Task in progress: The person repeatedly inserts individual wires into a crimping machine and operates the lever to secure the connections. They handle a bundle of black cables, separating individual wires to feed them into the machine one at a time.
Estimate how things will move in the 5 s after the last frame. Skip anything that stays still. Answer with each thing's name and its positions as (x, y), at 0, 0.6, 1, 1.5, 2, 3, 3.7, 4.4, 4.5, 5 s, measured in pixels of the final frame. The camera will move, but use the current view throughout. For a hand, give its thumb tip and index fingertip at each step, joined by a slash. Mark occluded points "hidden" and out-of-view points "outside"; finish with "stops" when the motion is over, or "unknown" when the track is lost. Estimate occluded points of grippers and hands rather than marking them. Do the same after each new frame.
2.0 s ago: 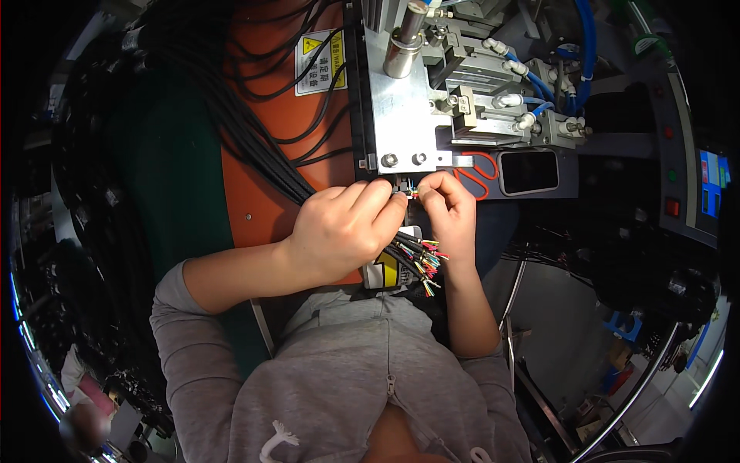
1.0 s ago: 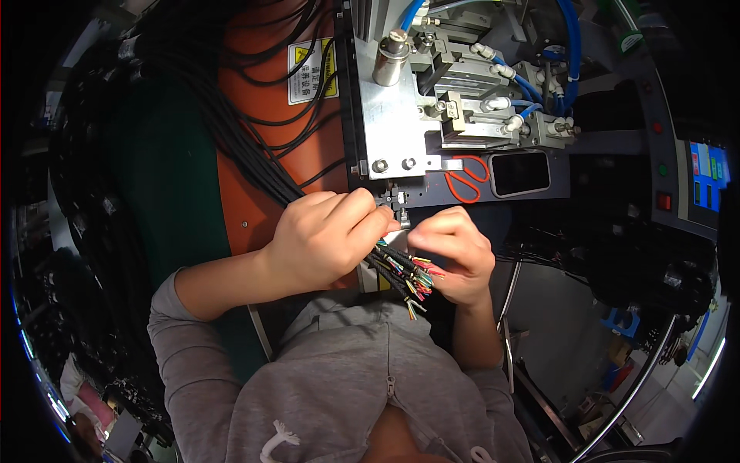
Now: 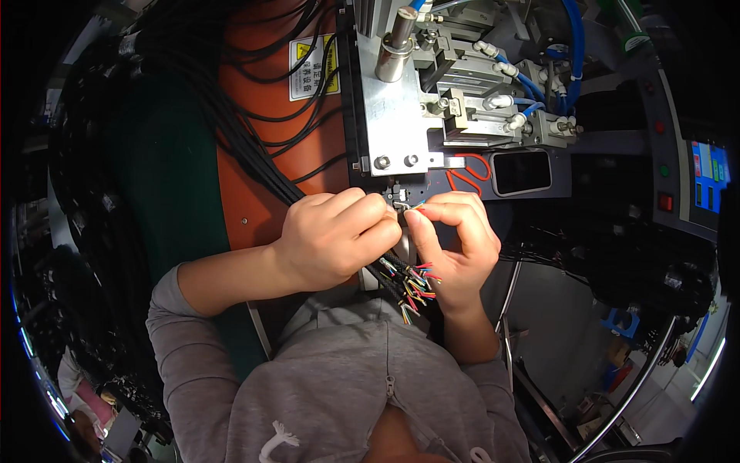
black cable with colored wire ends: (401, 208) (400, 195) (400, 193) (364, 183) (321, 172) (321, 172) (321, 172) (321, 172) (321, 172) hidden
black cable with colored wire ends: hidden hidden hidden (368, 217) (422, 247) (411, 213) (401, 194) (397, 191) (399, 193) (321, 153)
left hand: (383, 227)/(384, 222) (378, 218)/(404, 198) (381, 214)/(396, 196) (346, 215)/(364, 188) (388, 270)/(406, 260) (376, 224)/(396, 207) (376, 219)/(404, 196) (379, 211)/(396, 194) (375, 212)/(390, 193) (387, 234)/(391, 212)
right hand: (407, 212)/(421, 212) (415, 202)/(419, 203) (412, 195)/(414, 199) (389, 241)/(371, 222) (427, 258)/(448, 254) (417, 219)/(429, 215) (414, 198)/(420, 201) (412, 191)/(417, 186) (414, 193)/(419, 188) (412, 255)/(416, 237)

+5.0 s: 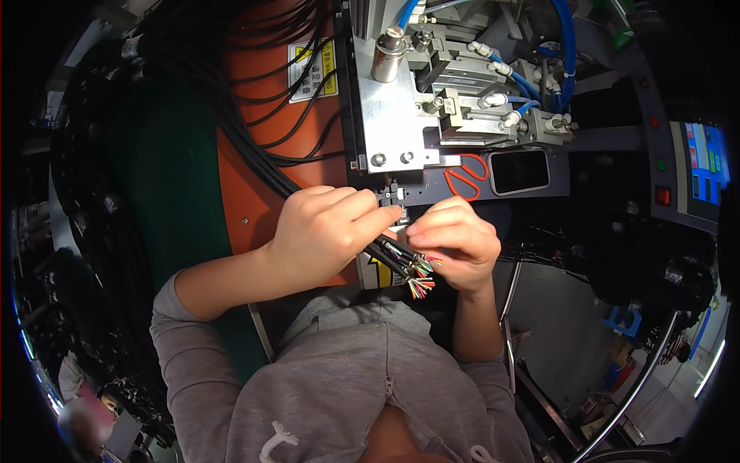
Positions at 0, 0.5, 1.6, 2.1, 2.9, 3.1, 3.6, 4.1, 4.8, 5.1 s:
bundle of black cables: (276, 182) (279, 182) (282, 192) (281, 198) (276, 185) (276, 190) (280, 185) stops
black cable with colored wire ends: hidden (416, 225) (415, 212) (398, 193) (394, 195) (375, 187) (323, 167) stops
black cable with colored wire ends: hidden hidden hidden hidden hidden hidden (411, 232) (407, 207) stops
left hand: (385, 233)/(389, 211) (388, 240)/(401, 215) (374, 228)/(401, 209) (373, 217)/(399, 196) (365, 213)/(376, 198) (351, 211)/(357, 195) (383, 230)/(400, 202) (391, 228)/(390, 214) (392, 230)/(390, 215) (389, 227)/(395, 210)
right hand: (411, 253)/(413, 235) (402, 228)/(418, 223) (421, 219)/(425, 214) (412, 199)/(418, 202) (411, 192)/(416, 189) (422, 199)/(428, 191) (408, 226)/(424, 214) (403, 216)/(412, 200) (412, 208)/(425, 203) (420, 208)/(427, 199)

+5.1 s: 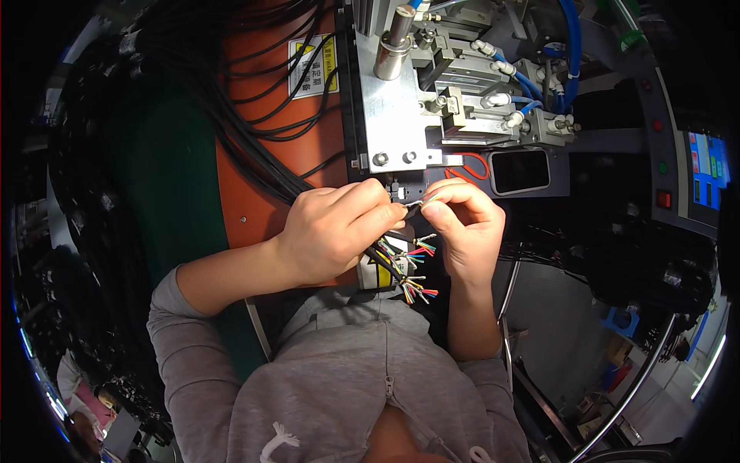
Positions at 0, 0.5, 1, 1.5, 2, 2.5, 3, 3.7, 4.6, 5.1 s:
bundle of black cables: (281, 184) (279, 186) (280, 198) (279, 188) (274, 184) (276, 182) (278, 187) (280, 195) (281, 172) (266, 166)
black cable with colored wire ends: (412, 205) (410, 202) (400, 192) (401, 192) (322, 167) (322, 167) (322, 167) (322, 167) hidden hidden
black cable with colored wire ends: hidden hidden hidden hidden (403, 223) (405, 208) (414, 209) (402, 191) hidden hidden
left hand: (390, 227)/(396, 210) (374, 223)/(397, 202) (373, 221)/(402, 197) (378, 211)/(393, 195) (381, 221)/(392, 195) (389, 223)/(387, 212) (377, 228)/(399, 205) (381, 217)/(403, 195) (363, 208)/(364, 194) (340, 202)/(349, 193)
right hand: (421, 208)/(428, 199) (419, 206)/(430, 204) (413, 194)/(416, 194) (414, 190)/(412, 197) (413, 230)/(424, 221) (400, 214)/(405, 201) (422, 215)/(424, 215) (414, 193)/(417, 193) (450, 192)/(451, 189) (465, 316)/(468, 306)

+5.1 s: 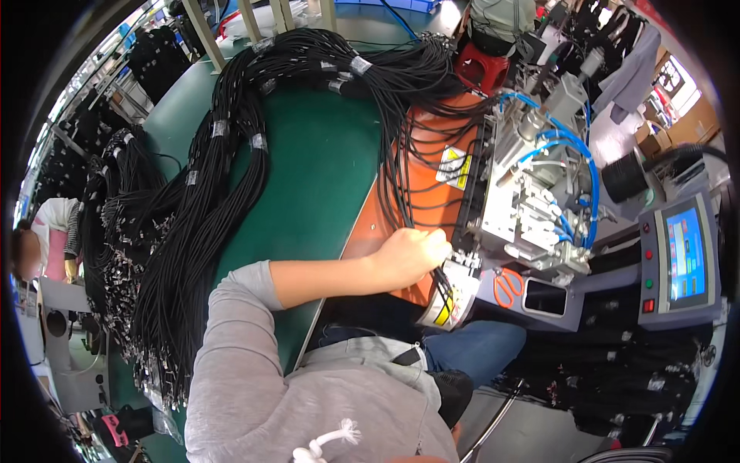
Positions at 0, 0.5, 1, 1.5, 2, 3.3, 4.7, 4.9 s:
bundle of black cables: (397, 208) (391, 193) (394, 196) (394, 202) (393, 207) (405, 212) (407, 210) (414, 215)
left hand: (429, 258)/(439, 254) (430, 241)/(437, 235) (434, 244)/(443, 241) (441, 254)/(451, 248) (435, 253)/(449, 244) (460, 269)/(470, 256) (461, 267)/(469, 252) (465, 273)/(470, 261)
right hand: (454, 419)/(459, 414) (449, 398)/(457, 384) (448, 367)/(444, 357) (438, 357)/(439, 354) (429, 337)/(423, 337) (467, 309)/(477, 293) (479, 275)/(494, 263) (473, 273)/(496, 259)

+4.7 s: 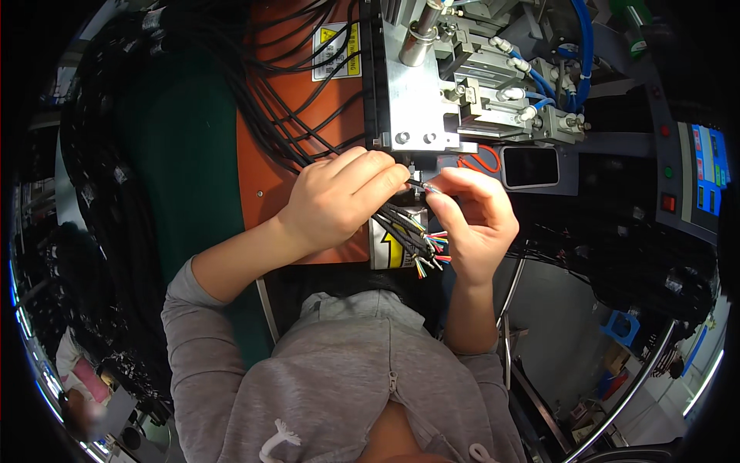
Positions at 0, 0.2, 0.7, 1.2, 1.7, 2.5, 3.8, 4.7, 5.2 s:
bundle of black cables: (286, 154) (294, 160) (288, 155) (292, 158) (291, 159) (301, 170) (302, 172) stops
black cable with colored wire ends: (416, 184) (423, 197) (412, 195) (410, 191) (401, 194) (411, 175) (411, 176) (416, 179) (412, 174)
left hand: (397, 192)/(399, 170) (403, 204)/(402, 188) (397, 205)/(393, 193) (395, 204)/(397, 189) (393, 210)/(389, 199) (387, 203)/(409, 181) (391, 203)/(411, 178) stops
right hand: (425, 198)/(442, 175) (413, 204)/(441, 176) (422, 192)/(427, 176) (407, 199)/(417, 185) (398, 199)/(411, 191) (431, 181)/(434, 180) stops

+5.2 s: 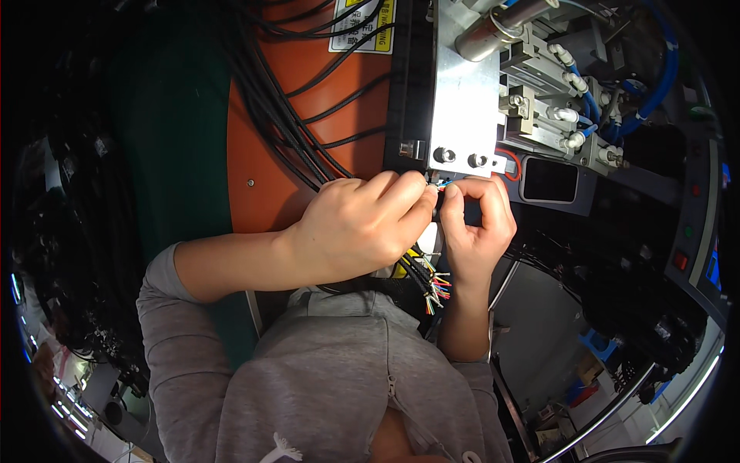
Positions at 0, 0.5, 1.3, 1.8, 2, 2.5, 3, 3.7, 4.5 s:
bundle of black cables: (305, 164) (304, 152) (314, 140) (310, 144) (307, 147) (310, 157) (310, 156) (300, 149) (314, 141)
black cable with colored wire ends: (437, 184) (441, 179) (358, 123) (358, 123) (358, 123) (358, 123) (358, 123) hidden hidden
black cable with colored wire ends: hidden hidden (453, 244) (448, 216) (447, 214) (443, 200) (439, 185) (354, 134) (356, 128)
left hand: (408, 209)/(431, 186) (410, 199)/(436, 182) (417, 240)/(447, 210) (417, 220)/(421, 207) (416, 217)/(421, 205) (401, 213)/(438, 201) (409, 201)/(434, 185) (376, 195)/(396, 172) (418, 212)/(438, 195)
right hand: (450, 189)/(456, 191) (451, 186)/(458, 177) (431, 244)/(453, 228) (434, 215)/(452, 200) (438, 205)/(459, 199) (453, 197)/(458, 194) (450, 184)/(451, 188) (426, 247)/(428, 233) (442, 217)/(491, 200)

